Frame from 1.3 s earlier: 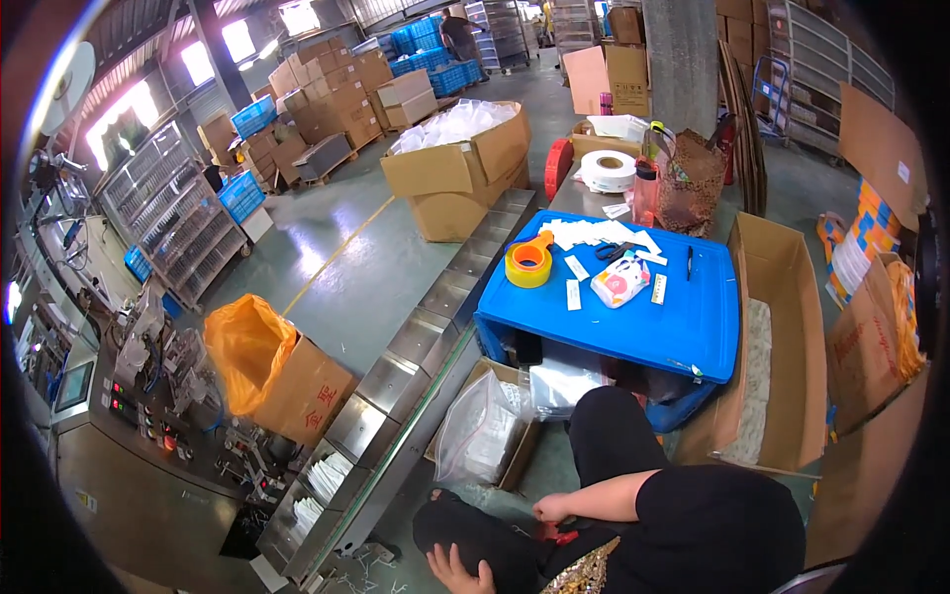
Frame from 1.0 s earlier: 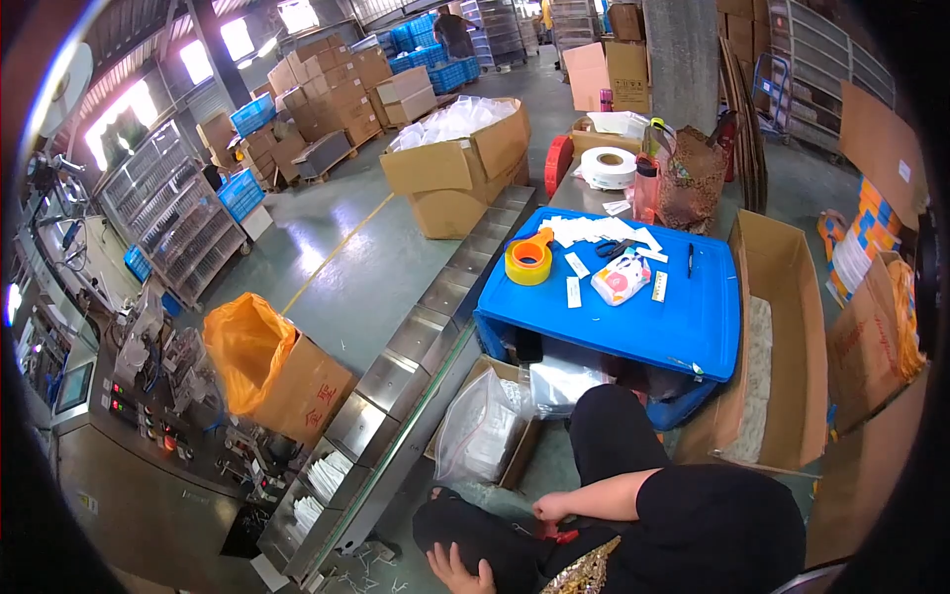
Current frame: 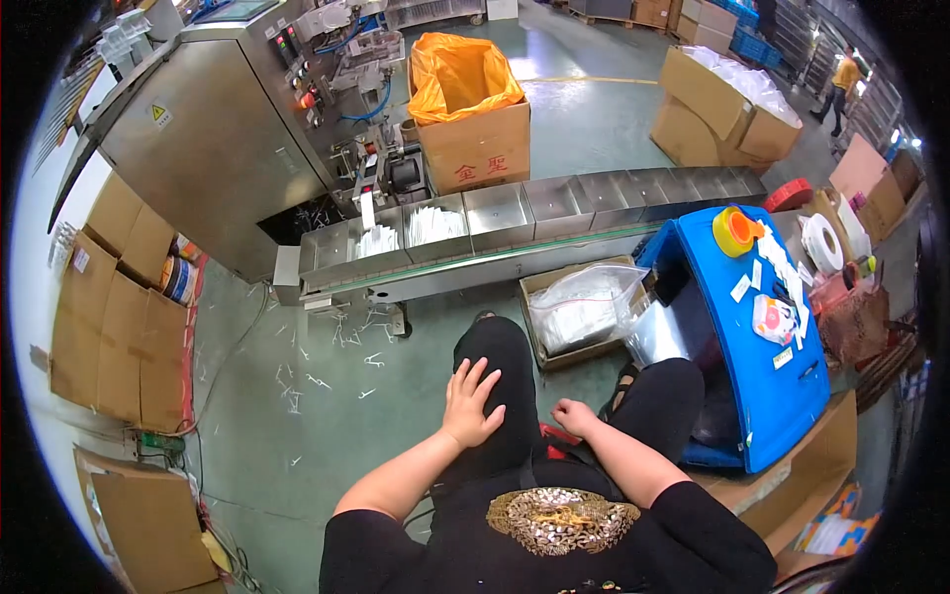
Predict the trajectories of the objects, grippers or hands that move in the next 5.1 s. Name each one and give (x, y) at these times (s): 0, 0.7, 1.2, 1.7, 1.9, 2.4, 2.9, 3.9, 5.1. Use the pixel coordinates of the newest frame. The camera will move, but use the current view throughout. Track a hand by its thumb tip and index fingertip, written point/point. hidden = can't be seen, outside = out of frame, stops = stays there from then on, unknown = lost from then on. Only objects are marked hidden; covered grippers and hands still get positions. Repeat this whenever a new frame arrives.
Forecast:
long thin metal rod: hidden hidden hidden hidden hidden (110, 103) (115, 101) (70, 114) hidden
large bunch of white plastic picks: hidden hidden hidden hidden hidden (121, 44) (121, 44) (121, 44) (93, 79)
right hand: (556, 412)/(558, 413) (557, 392)/(559, 392) (644, 377)/(656, 357) (639, 353)/(643, 343) (636, 368)/(639, 360) (386, 179)/(387, 180) (112, 111)/(114, 94) unknown

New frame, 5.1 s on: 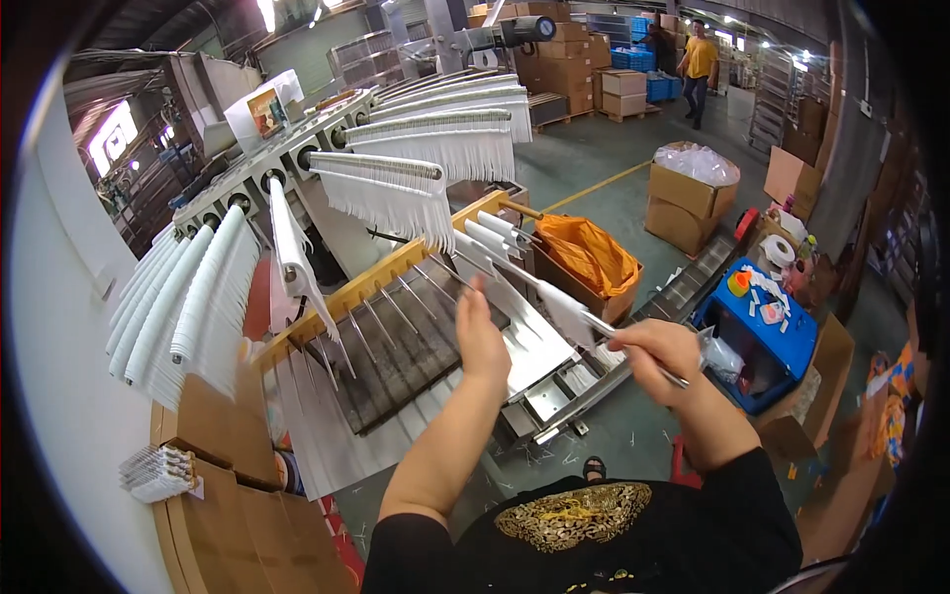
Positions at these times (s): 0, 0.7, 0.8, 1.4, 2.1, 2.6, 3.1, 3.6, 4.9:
long thin metal rod: (572, 304) (596, 302) (593, 306) (583, 285) (585, 288) (592, 283) (658, 306) (645, 245) (708, 312)
large bunch of white plastic picks: (561, 312) (578, 306) (580, 311) (554, 284) (559, 291) (561, 287) (623, 327) (624, 253) (667, 337)
left hand: (472, 287)/(485, 277) (475, 264)/(476, 251) (465, 261)/(466, 249) (477, 246)/(485, 244) (490, 251)/(490, 246) (479, 251)/(482, 251) (529, 313)/(533, 314) (607, 356)/(613, 356) (571, 306)/(582, 290)
right hand: (633, 347)/(623, 336) (646, 343)/(636, 333) (652, 344)/(642, 335) (647, 319)/(635, 315) (651, 322)/(640, 327) (668, 319)/(642, 320) (768, 278)/(735, 292) (707, 290)/(693, 295) (820, 317)/(795, 322)

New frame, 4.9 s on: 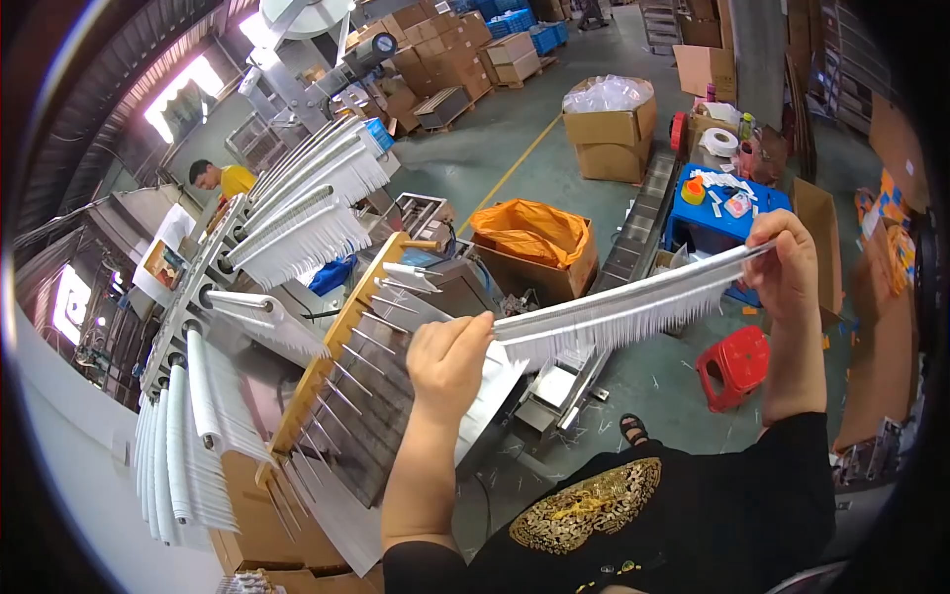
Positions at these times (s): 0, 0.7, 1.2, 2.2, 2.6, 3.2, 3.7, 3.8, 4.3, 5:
long thin metal rod: (631, 291) (606, 268) (577, 178) (415, 76) (396, 90) (314, 150) (311, 156) (313, 155) (317, 157) (450, 110)
large bunch of white plastic picks: (616, 312) (587, 301) (557, 210) (408, 48) (396, 62) (322, 127) (320, 127) (321, 125) (301, 192) (301, 192)
left hand: (490, 333)/(490, 318) (485, 357)/(444, 300) (455, 440)/(443, 417) (434, 439)/(422, 435) (433, 447)/(418, 443) stops
right hand: (778, 230)/(751, 244) (755, 207)/(729, 219) (716, 143)/(694, 149) (483, 33)/(472, 41) (455, 43)/(446, 52) (363, 100)/(357, 113) (356, 106)/(356, 117) (359, 107)/(360, 116) (363, 109)/(366, 115) (513, 81)/(509, 86)

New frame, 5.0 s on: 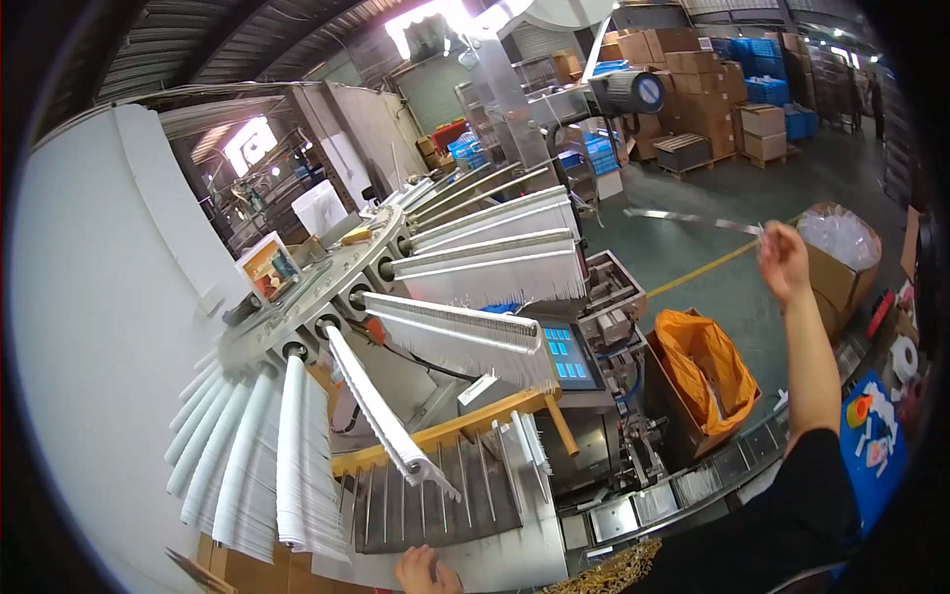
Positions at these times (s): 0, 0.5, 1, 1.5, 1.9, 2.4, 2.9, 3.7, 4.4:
long thin metal rod: (698, 220) (631, 501) outside outside outside (520, 575) outside (510, 593) (427, 517)
small bunch of white plastic picks: (528, 444) (528, 444) (528, 444) (528, 444) (528, 444) (534, 443) (440, 591) outside (412, 504)
left hand: (439, 561)/(434, 550) (441, 557)/(436, 554) outside (584, 593)/(596, 593) (502, 452)/(513, 433) (535, 459)/(552, 456) (476, 410)/(487, 407) (422, 575)/(440, 574) (335, 480)/(340, 468)
right hand: (783, 226)/(776, 232) (730, 426)/(721, 432) (575, 582)/(563, 567) outside outside outside/(555, 590) outside (599, 584)/(582, 575) (528, 462)/(526, 447)

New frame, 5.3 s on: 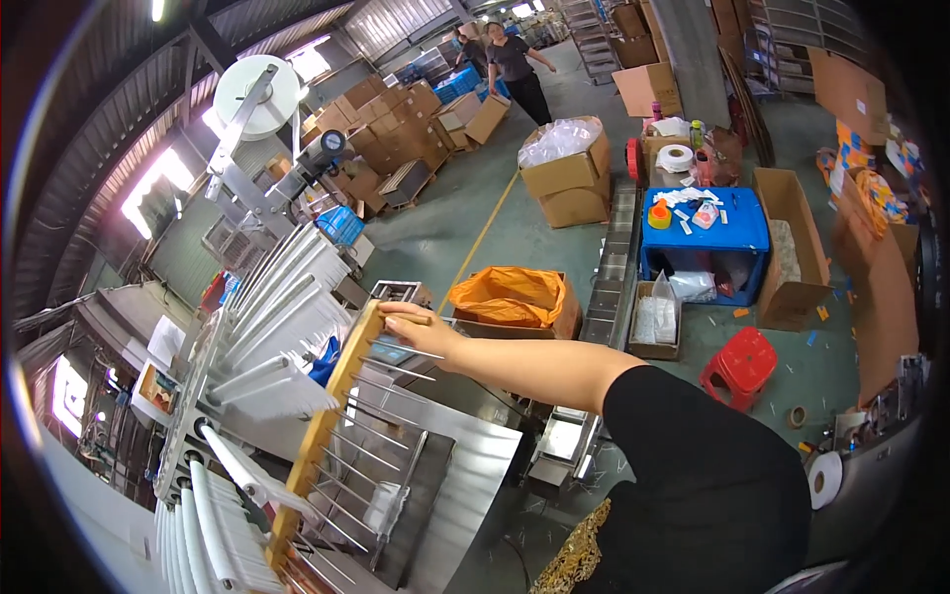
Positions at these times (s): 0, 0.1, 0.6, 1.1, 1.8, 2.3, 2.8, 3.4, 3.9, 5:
wooden bar with metal pegs: (318, 434) (346, 446) (514, 459) (540, 480) (519, 505) (525, 501) (530, 493) (528, 490) (532, 484) (547, 468)
left hand: (318, 571)/(304, 563) (327, 571)/(313, 562) (407, 592)/(393, 577) outside/(419, 583) outside/(394, 590) outside/(404, 587) outside/(407, 589) (396, 585)/(399, 588) stops
right hand: (391, 320)/(382, 306) (421, 320)/(408, 319) (610, 295)/(607, 315) (649, 299)/(638, 312) (632, 329)/(620, 346) (633, 333)/(628, 341) (633, 332)/(627, 340) (623, 334)/(620, 338) stops

